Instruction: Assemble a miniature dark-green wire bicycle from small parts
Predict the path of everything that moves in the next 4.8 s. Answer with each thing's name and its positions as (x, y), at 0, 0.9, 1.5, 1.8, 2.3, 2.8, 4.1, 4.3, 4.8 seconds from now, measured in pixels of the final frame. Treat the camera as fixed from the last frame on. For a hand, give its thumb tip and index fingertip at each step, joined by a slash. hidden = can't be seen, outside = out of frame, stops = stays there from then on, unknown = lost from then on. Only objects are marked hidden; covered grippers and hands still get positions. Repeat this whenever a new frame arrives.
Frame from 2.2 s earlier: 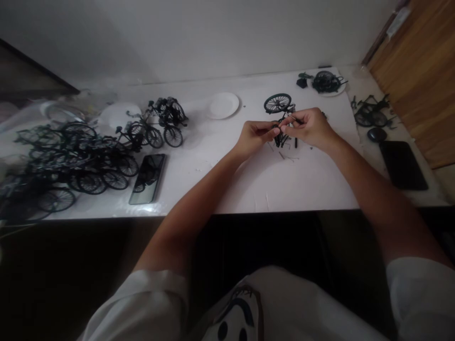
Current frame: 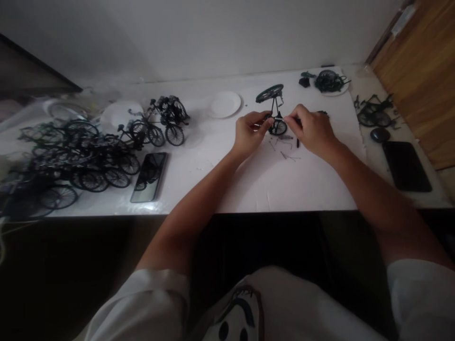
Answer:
right hand: (284, 120)/(286, 116) (283, 119)/(287, 120) (285, 119)/(284, 113) (286, 120)/(285, 109) (286, 115)/(288, 121) (282, 124)/(283, 126) (283, 115)/(277, 133) (284, 114)/(279, 120) (275, 127)/(275, 122)

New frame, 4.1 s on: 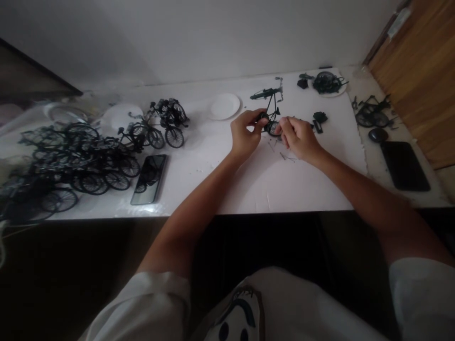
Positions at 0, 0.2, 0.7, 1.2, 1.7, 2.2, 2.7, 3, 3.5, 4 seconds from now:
left hand: (268, 116)/(267, 112) (270, 115)/(269, 112) (274, 126)/(274, 117) (278, 132)/(277, 120) (274, 127)/(278, 117) stops
right hand: (282, 117)/(276, 134) (283, 116)/(278, 121) (274, 128)/(274, 124) (272, 129)/(277, 126) (276, 126)/(278, 121) (277, 126)/(275, 119) (277, 123)/(278, 117) (276, 124)/(277, 118) (278, 123)/(277, 118) (283, 123)/(276, 121)

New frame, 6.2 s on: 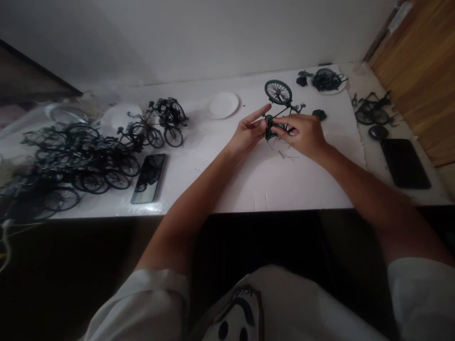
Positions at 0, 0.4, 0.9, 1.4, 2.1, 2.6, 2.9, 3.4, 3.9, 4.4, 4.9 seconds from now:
small black-handled screwdriver: (291, 129) (291, 130) (291, 130) (293, 122) (292, 120) (291, 119) (292, 119) (290, 120) (289, 121) (290, 121) (297, 122)
left hand: (269, 118)/(268, 102) (270, 119)/(271, 103) (271, 118)/(271, 103) (266, 115)/(264, 100) (264, 113)/(262, 100) (263, 113)/(265, 111) (267, 113)/(269, 115) (269, 116)/(265, 114) (269, 119)/(262, 116) stops
right hand: (273, 129)/(271, 123) (273, 129)/(270, 124) (272, 129)/(270, 125) (275, 133)/(276, 110) (280, 119)/(277, 118) (278, 119)/(276, 118) (278, 118)/(277, 117) (280, 121)/(279, 105) (279, 122)/(277, 110) (278, 122)/(277, 124) (275, 119)/(279, 134)

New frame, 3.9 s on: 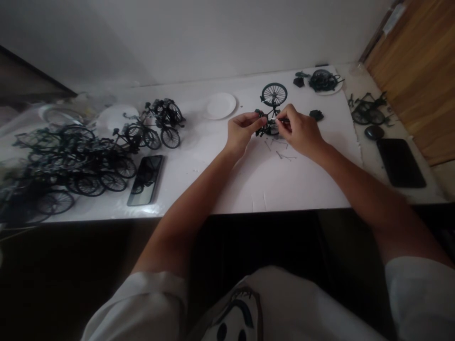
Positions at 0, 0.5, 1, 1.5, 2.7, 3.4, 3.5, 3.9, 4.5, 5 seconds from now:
small black-handled screwdriver: (286, 121) (287, 122) (294, 122) (293, 122) (294, 123) (291, 121) (293, 122) (304, 123) stops
left hand: (266, 119)/(259, 116) (265, 119)/(257, 116) (265, 120)/(257, 116) (266, 120)/(258, 117) (266, 119)/(258, 116) (260, 110)/(263, 112) (263, 113)/(265, 115) (268, 117)/(268, 119) stops
right hand: (276, 123)/(274, 111) (276, 123)/(275, 125) (272, 120)/(276, 135) (272, 120)/(274, 131) (277, 114)/(275, 134) (272, 123)/(270, 117) (269, 127)/(269, 117) (269, 129)/(265, 120) (269, 129)/(265, 122) (270, 130)/(265, 123)

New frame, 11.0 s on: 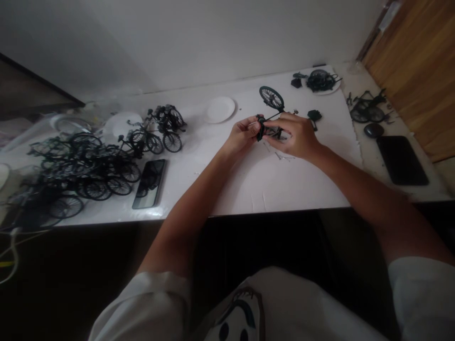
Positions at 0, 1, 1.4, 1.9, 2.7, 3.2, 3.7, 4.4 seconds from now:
miniature dark-green bicycle: (272, 117) (267, 114) (266, 114) (262, 113) (262, 116) (263, 117) (261, 115) (254, 111)
small black-handled screwdriver: (302, 123) (286, 121) (286, 121) (282, 122) (295, 122) (296, 121) (295, 121) (286, 125)
left hand: (263, 122)/(263, 120) (261, 120)/(258, 117) (261, 120)/(259, 115) (259, 118)/(257, 112) (263, 123)/(258, 114) (266, 125)/(259, 114) (264, 123)/(258, 115) (253, 112)/(251, 109)
right hand: (267, 135)/(265, 125) (274, 120)/(276, 122) (272, 121)/(279, 124) (274, 118)/(270, 125) (265, 137)/(262, 135) (271, 138)/(267, 136) (271, 136)/(269, 136) (264, 130)/(272, 123)

